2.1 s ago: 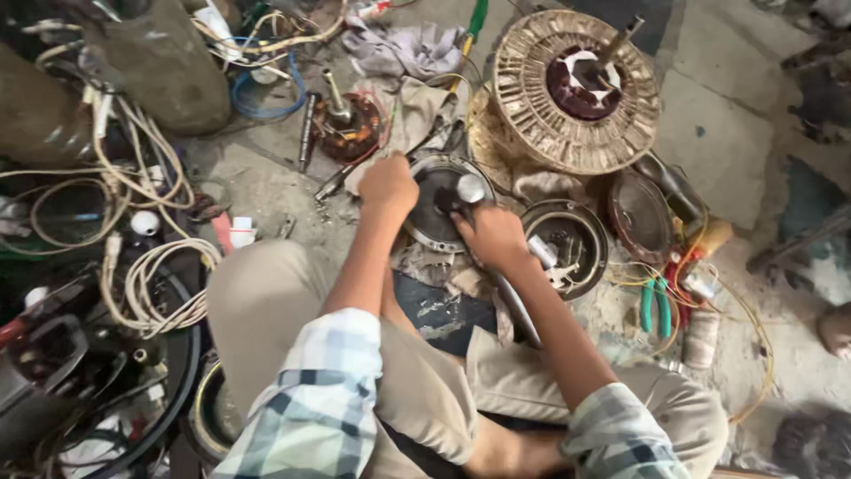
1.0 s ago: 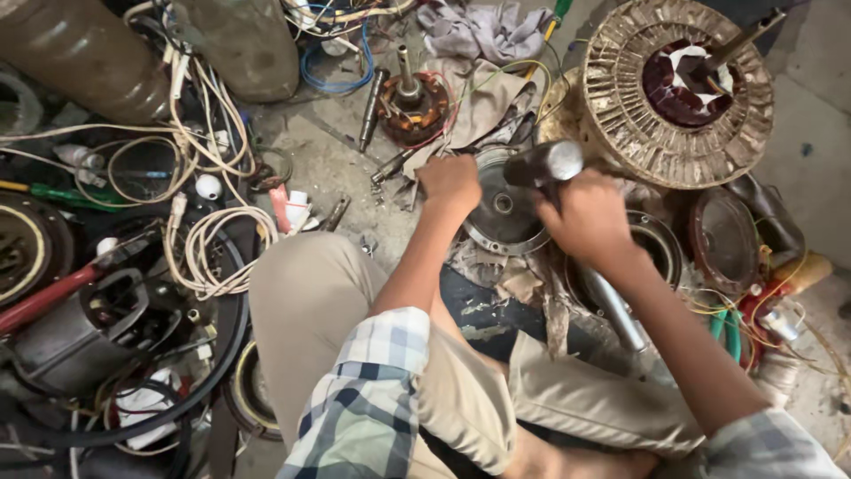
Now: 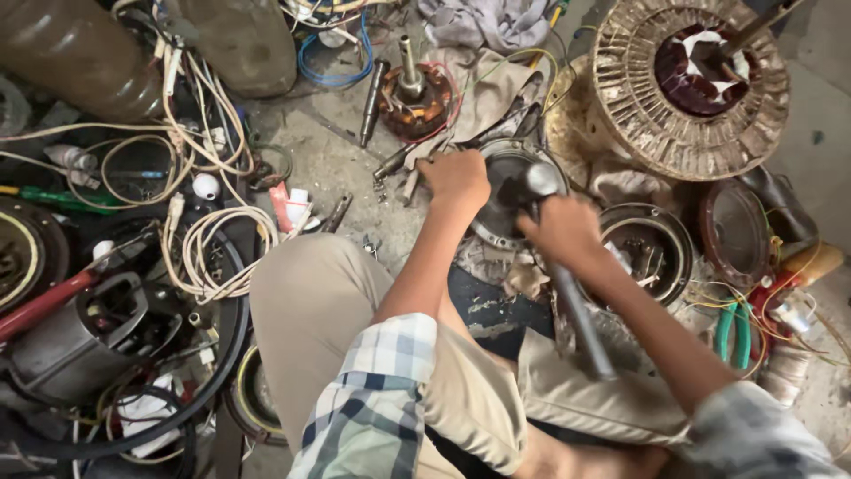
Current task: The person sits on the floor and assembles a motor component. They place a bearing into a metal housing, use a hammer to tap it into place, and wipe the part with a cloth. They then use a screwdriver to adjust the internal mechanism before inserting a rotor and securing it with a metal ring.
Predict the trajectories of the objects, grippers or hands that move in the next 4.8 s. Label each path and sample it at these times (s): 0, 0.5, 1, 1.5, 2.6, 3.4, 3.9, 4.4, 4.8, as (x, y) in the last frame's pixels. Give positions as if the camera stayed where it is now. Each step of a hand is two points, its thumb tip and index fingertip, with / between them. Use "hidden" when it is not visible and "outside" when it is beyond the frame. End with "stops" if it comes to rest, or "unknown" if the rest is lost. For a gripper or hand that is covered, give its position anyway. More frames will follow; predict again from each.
steel-handled hammer: (556, 259) (684, 346) outside outside hidden hidden outside stops
round silver-rimmed metal housing: (508, 194) (514, 204) (527, 194) (517, 197) (517, 216) (522, 200) (560, 195) (550, 190) (542, 193)
pale lavender cloth: (485, 23) (485, 23) (485, 23) (485, 23) (485, 23) outside (551, 251) (566, 244) (522, 261)
left hand: (469, 181)/(467, 173) (490, 174)/(495, 158) (520, 212)/(513, 205) (513, 207)/(505, 196) (472, 204)/(474, 204) (503, 181)/(477, 165) (522, 177)/(525, 155) (506, 156)/(505, 150) (512, 160)/(510, 157)
right hand: (520, 218)/(555, 224) (657, 289)/(652, 326) outside outside (544, 137)/(554, 130) outside (576, 252)/(597, 203) (523, 211)/(534, 190) (511, 213)/(520, 207)

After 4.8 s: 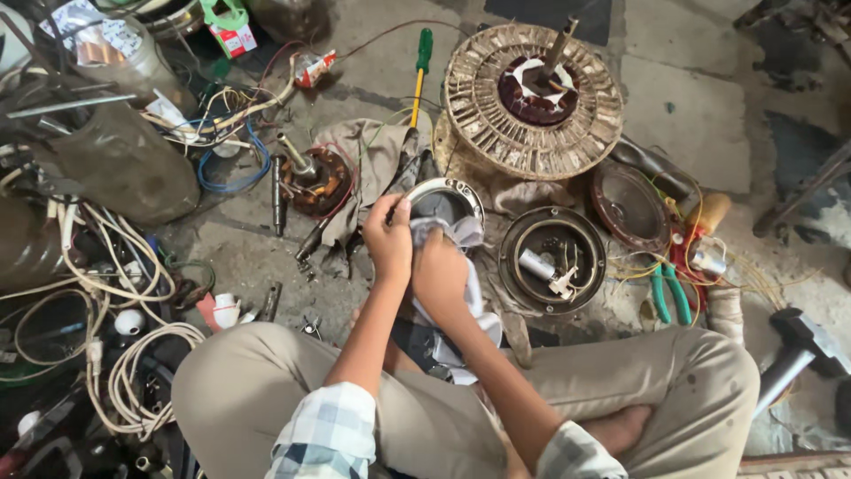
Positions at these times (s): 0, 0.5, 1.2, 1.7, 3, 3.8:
round silver-rimmed metal housing: (439, 224) (436, 225) (436, 225) (441, 240) (447, 261) (420, 252)
pale lavender cloth: (455, 286) (437, 298) (591, 284) (526, 270) (471, 308) (453, 293)
left hand: (405, 203)/(404, 200) (389, 203)/(389, 198) (418, 196)/(409, 191) (405, 206)/(404, 207) (433, 233)/(429, 229) (406, 227)/(404, 220)
right hand: (427, 247)/(433, 239) (443, 278)/(421, 258) (622, 309)/(590, 290) (533, 281)/(584, 250) (440, 274)/(432, 276) (441, 272)/(431, 243)

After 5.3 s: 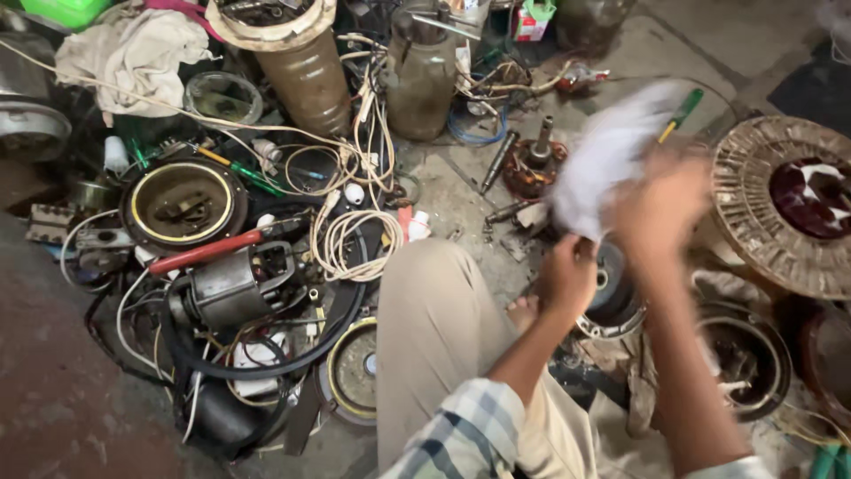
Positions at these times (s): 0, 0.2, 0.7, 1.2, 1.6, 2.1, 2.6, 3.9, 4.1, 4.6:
round silver-rimmed metal housing: (605, 285) (618, 288) (623, 270) (608, 289) (616, 282) (616, 282) (581, 288) (577, 299) stops
pale lavender cloth: (609, 157) (577, 172) stops
black and blue marker pen: hidden hidden (406, 170) (633, 208) (687, 356) (587, 382) (658, 372) (617, 303) stops
small blue marker cap: hidden hidden hidden (696, 209) (689, 328) (582, 343) hidden hidden hidden hidden
left hand: (593, 237)/(586, 241) (605, 251)/(602, 253) (607, 263)/(606, 265) (601, 254)/(600, 251) (603, 253)/(601, 244) (578, 321)/(589, 329) (555, 236)/(549, 230) (576, 240)/(572, 256) stops
right hand: (626, 185)/(655, 154) (420, 179)/(412, 164) (410, 183)/(408, 165) (663, 217)/(676, 203) (681, 358)/(682, 339) (598, 360)/(584, 388) (687, 367)/(671, 328) (595, 290)/(606, 290) (594, 287)/(605, 288) (592, 283)/(603, 284)

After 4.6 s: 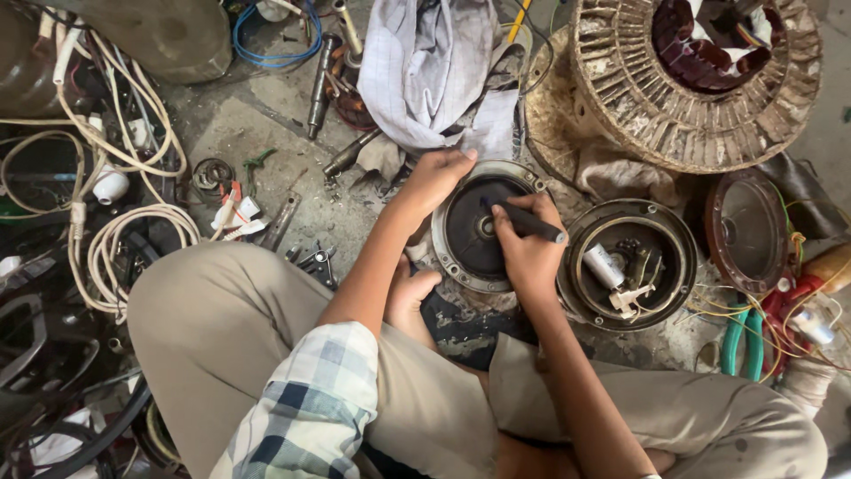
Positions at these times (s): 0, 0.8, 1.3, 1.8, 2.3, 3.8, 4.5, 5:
black and blue marker pen: (525, 221) (529, 228) (527, 228) (527, 232) (529, 227) (532, 232) (525, 239) (532, 243)
left hand: (475, 153)/(474, 178) (477, 152)/(471, 180) (479, 152)/(472, 180) (479, 151)/(473, 178) (480, 153)/(473, 179) (491, 150)/(462, 175) (482, 149)/(461, 175) (483, 149)/(456, 173)
right hand: (497, 210)/(511, 206) (504, 216)/(516, 209) (505, 216)/(519, 210) (505, 217)/(521, 214) (507, 212)/(522, 207) (511, 216)/(524, 215) stops

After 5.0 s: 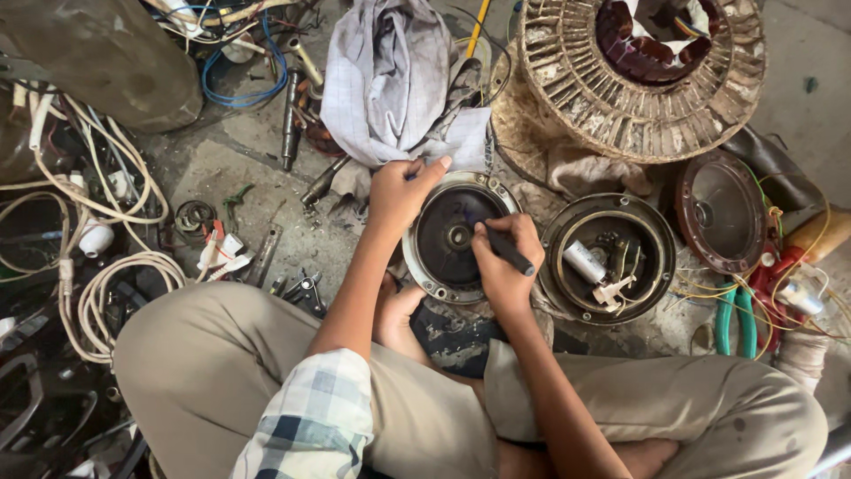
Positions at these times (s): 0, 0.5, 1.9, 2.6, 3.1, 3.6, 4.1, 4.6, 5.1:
black and blue marker pen: (503, 247) (487, 247) (525, 246) (518, 243) (521, 254) (530, 256) (513, 273) (494, 270) (498, 245)
left hand: (444, 163)/(424, 188) (444, 164)/(421, 189) (464, 177)/(425, 197) (462, 179)/(428, 195) (465, 178)/(430, 193) (465, 176)/(428, 189) (528, 187)/(509, 172) (439, 197)/(421, 201) (444, 185)/(434, 194)
right hand: (478, 227)/(493, 227) (461, 235)/(474, 228) (502, 232)/(512, 222) (497, 230)/(508, 226) (500, 238)/(512, 235) (507, 237)/(518, 235) (480, 258)/(483, 242) (477, 262)/(486, 244) (472, 237)/(482, 227)

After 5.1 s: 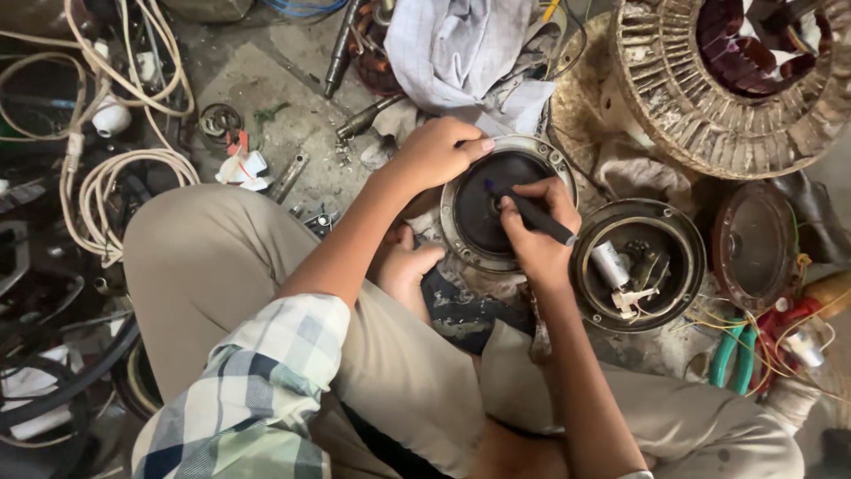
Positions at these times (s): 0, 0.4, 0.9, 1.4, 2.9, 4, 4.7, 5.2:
black and blue marker pen: (532, 216) (538, 209) (537, 206) (539, 214) (546, 202) (551, 220) (550, 220) (599, 242)
small blue marker cap: hidden (469, 144) (467, 144) (467, 144) (469, 144) (470, 145) (471, 144) (458, 94)
left hand: (491, 145)/(476, 153) (497, 145)/(478, 156) (496, 146)/(485, 153) (496, 145)/(482, 154) (499, 145)/(483, 155) (498, 145)/(480, 154) (497, 144)/(482, 153) (483, 78)/(490, 88)
right hand: (508, 202)/(521, 195) (510, 194)/(523, 184) (514, 192)/(527, 183) (518, 200)/(532, 192) (525, 186)/(539, 184) (529, 198)/(543, 196) (533, 196)/(546, 195) (580, 223)/(601, 214)

